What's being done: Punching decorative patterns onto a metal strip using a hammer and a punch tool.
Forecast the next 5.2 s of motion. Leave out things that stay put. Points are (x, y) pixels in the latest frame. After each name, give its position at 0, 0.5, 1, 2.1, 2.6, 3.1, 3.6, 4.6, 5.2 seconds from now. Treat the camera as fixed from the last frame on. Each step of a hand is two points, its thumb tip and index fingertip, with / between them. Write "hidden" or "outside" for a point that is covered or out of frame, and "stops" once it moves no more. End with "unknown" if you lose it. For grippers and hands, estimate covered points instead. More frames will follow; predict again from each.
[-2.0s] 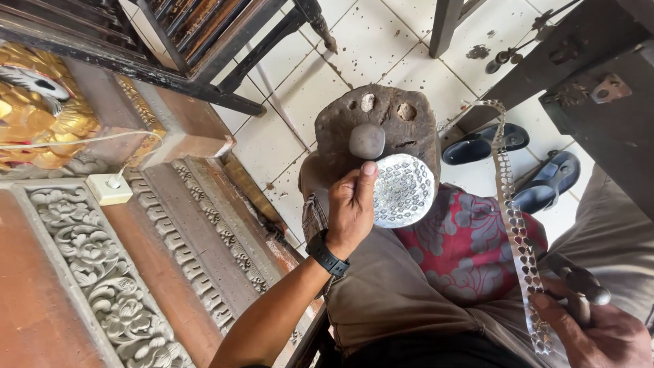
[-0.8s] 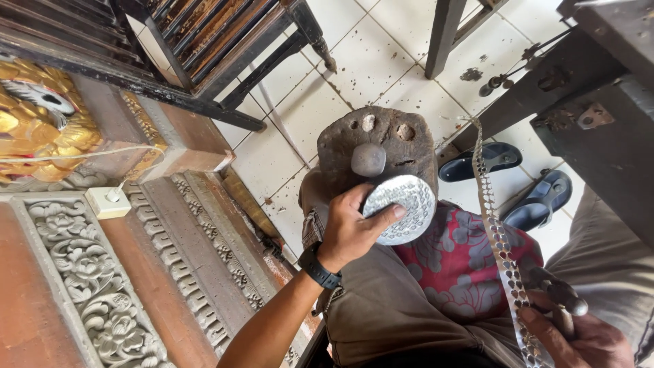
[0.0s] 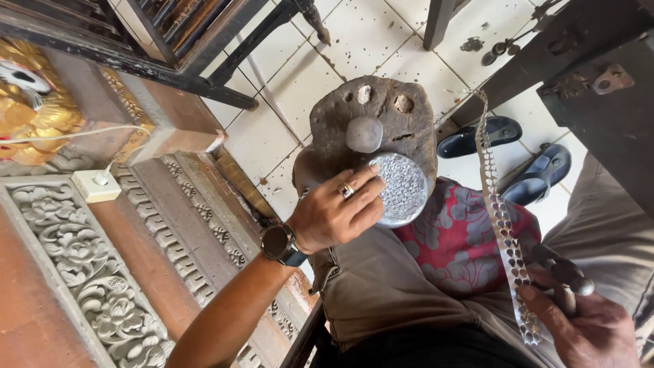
perforated silver metal strip: (498, 215) (491, 210) (489, 194) (506, 218) (499, 225) (523, 223) (556, 239) (405, 164) (396, 113)
wooden-handled ball-peen hammer: (563, 286) (558, 283) (539, 263) (540, 265) (530, 265) (543, 273) (564, 289) (469, 204) (468, 194)
short steel punch: hidden hidden hidden outside outside outside outside (399, 156) (390, 129)
left hand: (385, 199)/(378, 200) (364, 178)/(370, 189) (359, 196)/(375, 198) (430, 211)/(430, 160) (434, 209)/(436, 154) (560, 146)/(557, 97) outside (424, 178)/(398, 156) (405, 142)/(389, 124)
right hand: (527, 292)/(529, 275) (521, 288)/(522, 275) (504, 272)/(501, 290) (506, 271)/(498, 258) (499, 272)/(489, 261) (512, 281)/(516, 304) (538, 293)/(551, 321) (432, 211)/(433, 204) (420, 207)/(427, 203)

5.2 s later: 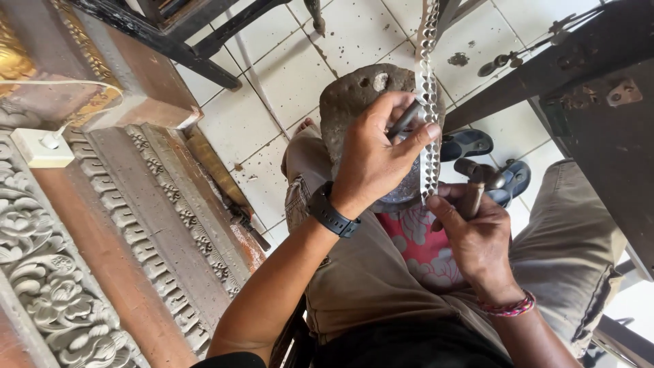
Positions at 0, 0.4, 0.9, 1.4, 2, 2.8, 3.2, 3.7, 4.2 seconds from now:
perforated silver metal strip: (429, 97) (414, 114) (408, 102) (401, 104) (400, 101) (401, 103) (401, 101) stops
wooden-handled ball-peen hammer: (476, 188) (462, 176) (459, 177) (457, 175) (456, 177) (455, 178) (455, 178) (471, 184) (514, 201)
short steel punch: (405, 119) (391, 123) (396, 154) (394, 166) (394, 183) stops
left hand: (436, 127)/(418, 109) (392, 136)/(406, 123) (399, 140)/(408, 136) (411, 168)/(408, 151) (422, 183)/(417, 170) (424, 184)/(418, 171) (426, 185)/(420, 173) (426, 184)/(420, 174) (415, 184)/(411, 177)
right hand: (428, 198)/(434, 195) (415, 190)/(427, 188) (416, 191)/(428, 192) (417, 189)/(427, 191) (417, 190)/(427, 192) (419, 191)/(428, 191) (420, 192)/(429, 191) (442, 186)/(442, 194) (483, 201)/(479, 210)

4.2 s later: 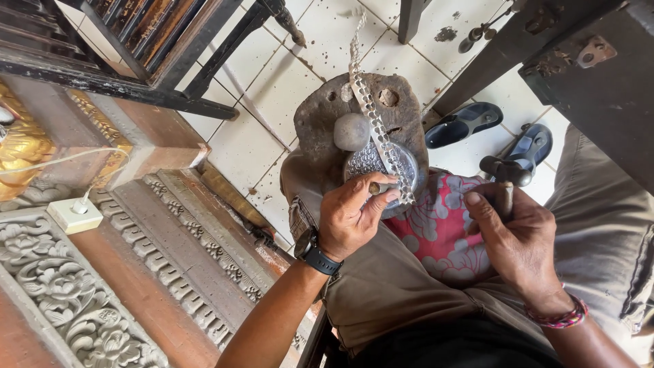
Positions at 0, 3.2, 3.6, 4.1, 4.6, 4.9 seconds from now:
wooden-handled ball-peen hammer: (505, 188) hidden (435, 216) (442, 166) (443, 161) (442, 160)
short steel punch: (381, 188) (389, 213) (387, 209) (389, 209) (348, 175) (351, 177)
left hand: (394, 192)/(387, 187) (381, 215)/(381, 207) (386, 217)/(384, 204) (390, 209)/(396, 197) (351, 176)/(353, 165) (354, 177)/(355, 167)

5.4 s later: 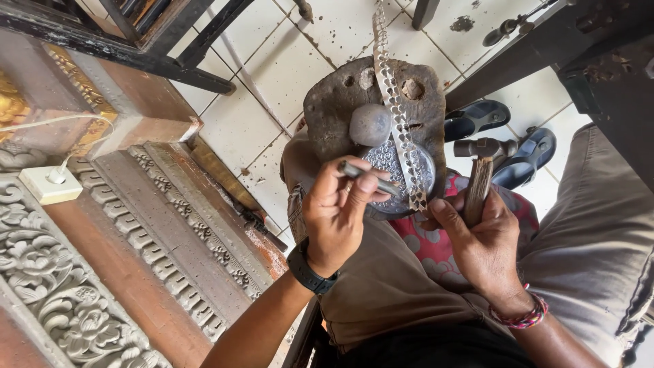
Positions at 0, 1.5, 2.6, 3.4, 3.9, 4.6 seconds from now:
perforated silver metal strip: (395, 109) (386, 104) (386, 104) (392, 110) (405, 114) outside
wooden-handled ball-peen hammer: (481, 172) (527, 264) (490, 203) (471, 166) (511, 170) outside
short steel punch: (369, 179) (412, 217) (405, 226) (367, 191) (359, 202) outside
left hand: (371, 178)/(374, 167) (408, 220)/(412, 205) (399, 227)/(405, 216) (368, 197)/(371, 189) (390, 198)/(370, 209) outside
right hand: (434, 201)/(448, 213) (518, 290)/(559, 257) (444, 228)/(463, 237) (423, 207)/(443, 212) (452, 222)/(481, 223) outside

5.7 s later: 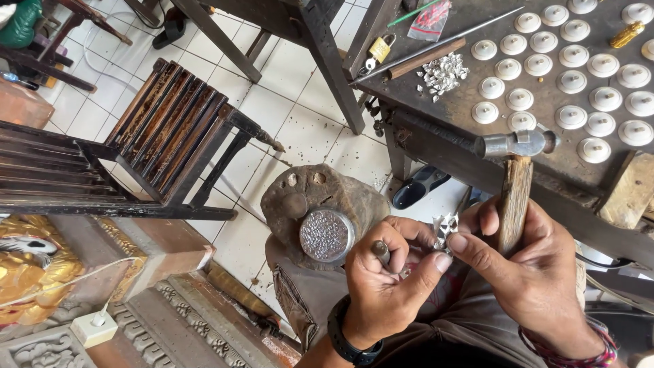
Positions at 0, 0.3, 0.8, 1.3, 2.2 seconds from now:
perforated silver metal strip: (445, 230) (446, 235) (439, 254) (441, 244) (439, 242)
wooden-handled ball-peen hammer: (517, 178) (525, 185) (513, 188) (518, 197) (499, 194)
short steel punch: (381, 251) (391, 277) (373, 249) (411, 316) (400, 275)
left hand: (441, 256)/(397, 269) (434, 254)/(403, 279) (421, 248)/(388, 265) (428, 255)/(412, 284) (419, 246)/(398, 269)
right hand: (453, 241)/(491, 236) (453, 245)/(494, 245) (451, 248)/(490, 246) (446, 256)/(488, 253) (443, 248)/(478, 246)

